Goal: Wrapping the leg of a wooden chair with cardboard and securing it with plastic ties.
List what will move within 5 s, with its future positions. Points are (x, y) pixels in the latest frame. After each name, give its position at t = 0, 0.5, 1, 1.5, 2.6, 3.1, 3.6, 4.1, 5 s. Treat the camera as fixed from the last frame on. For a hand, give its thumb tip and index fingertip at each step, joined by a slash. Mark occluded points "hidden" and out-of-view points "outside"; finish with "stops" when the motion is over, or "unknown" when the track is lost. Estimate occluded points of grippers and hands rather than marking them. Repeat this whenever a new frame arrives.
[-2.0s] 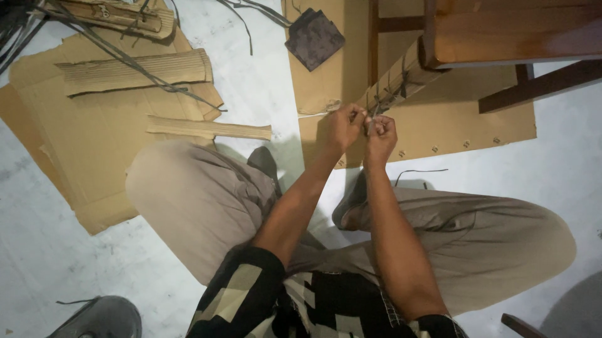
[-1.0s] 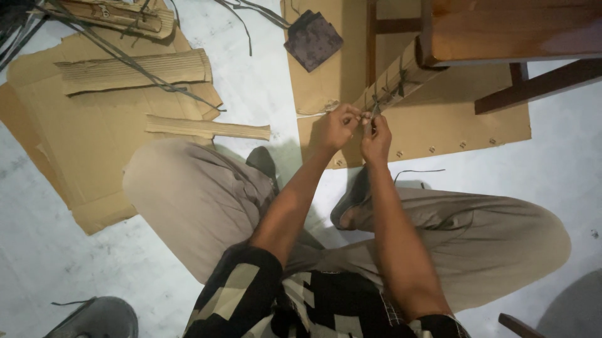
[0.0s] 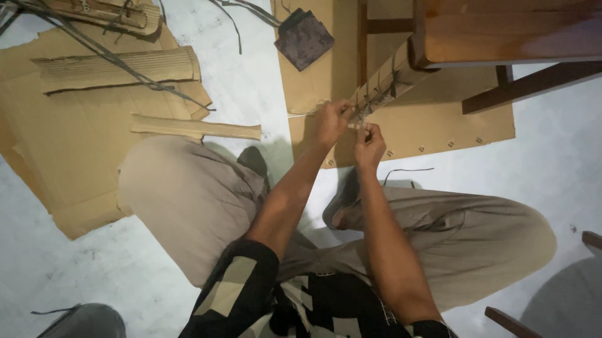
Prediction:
dark square pad: (305, 39) (305, 39) (305, 39) (305, 39) (328, 76) (357, 75) stops
dark plastic tie: (358, 120) (359, 117) (338, 118) stops
dark plastic tie: (258, 11) (258, 11) (258, 11) (258, 11) (258, 11) (258, 11) (267, 60) (304, 106) (343, 155)
short dark plastic tie: hidden hidden hidden hidden (233, 28) (233, 28) (255, 65) (290, 86) (295, 101)
left hand: (347, 110)/(353, 107) (351, 106)/(354, 105) (317, 144)/(316, 145) (291, 133)/(292, 126) (319, 102)/(323, 99) (270, 62)/(270, 35) (278, 70)/(276, 73) (309, 103)/(308, 100) (308, 129)/(302, 115)
right hand: (363, 128)/(362, 129) (357, 131)/(357, 135) (338, 153)/(338, 154) (304, 170)/(309, 154) (276, 176)/(284, 162) (267, 178)/(287, 159) (266, 175)/(292, 155) (315, 126)/(312, 130) (348, 134)/(348, 131)

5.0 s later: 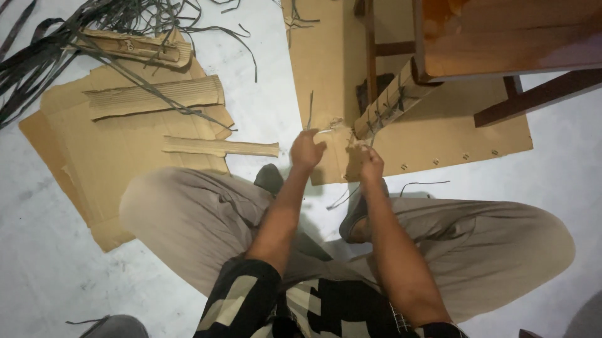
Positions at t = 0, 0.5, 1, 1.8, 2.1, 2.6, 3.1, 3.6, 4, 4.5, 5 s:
dark plastic tie: (358, 169) (342, 149) (343, 148) (341, 148) (342, 146) (355, 147) (372, 136) (363, 136) (362, 130) (357, 126) (351, 126)
left hand: (324, 146)/(317, 132) (336, 137)/(336, 142) (323, 127)/(323, 129) (323, 133)/(322, 134) (329, 136)/(329, 135) (342, 141)/(342, 142) (345, 128)/(346, 125) (349, 127)/(354, 121) (339, 111)/(344, 119) (348, 121)/(350, 123) (349, 123)/(349, 123)
right hand: (364, 149)/(364, 145) (344, 149)/(342, 148) (350, 152)/(351, 156) (349, 153)/(352, 156) (349, 152)/(351, 148) (367, 154)/(367, 159) (394, 149)/(399, 154) (371, 136)/(373, 133) (381, 132)/(384, 127) (387, 117)/(390, 130) (378, 137)/(377, 139)

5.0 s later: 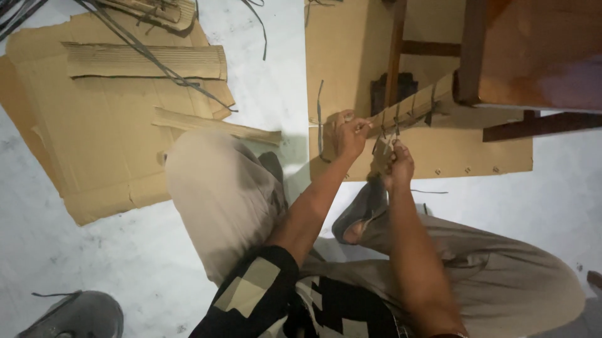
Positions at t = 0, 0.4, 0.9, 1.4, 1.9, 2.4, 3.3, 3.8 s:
left hand: (370, 124)/(369, 123) (370, 133)/(371, 130) (372, 139)/(374, 137) (373, 141)/(372, 137) (371, 143)/(372, 139) (371, 143)/(370, 140) (376, 136)/(375, 136) (370, 138)/(370, 140)
right hand: (398, 143)/(397, 145) (392, 146)/(391, 148) (371, 147)/(371, 150) (389, 148)/(387, 150) (387, 137)/(384, 141) (386, 141)/(386, 144) (381, 143)/(383, 146) (381, 148)/(381, 140)

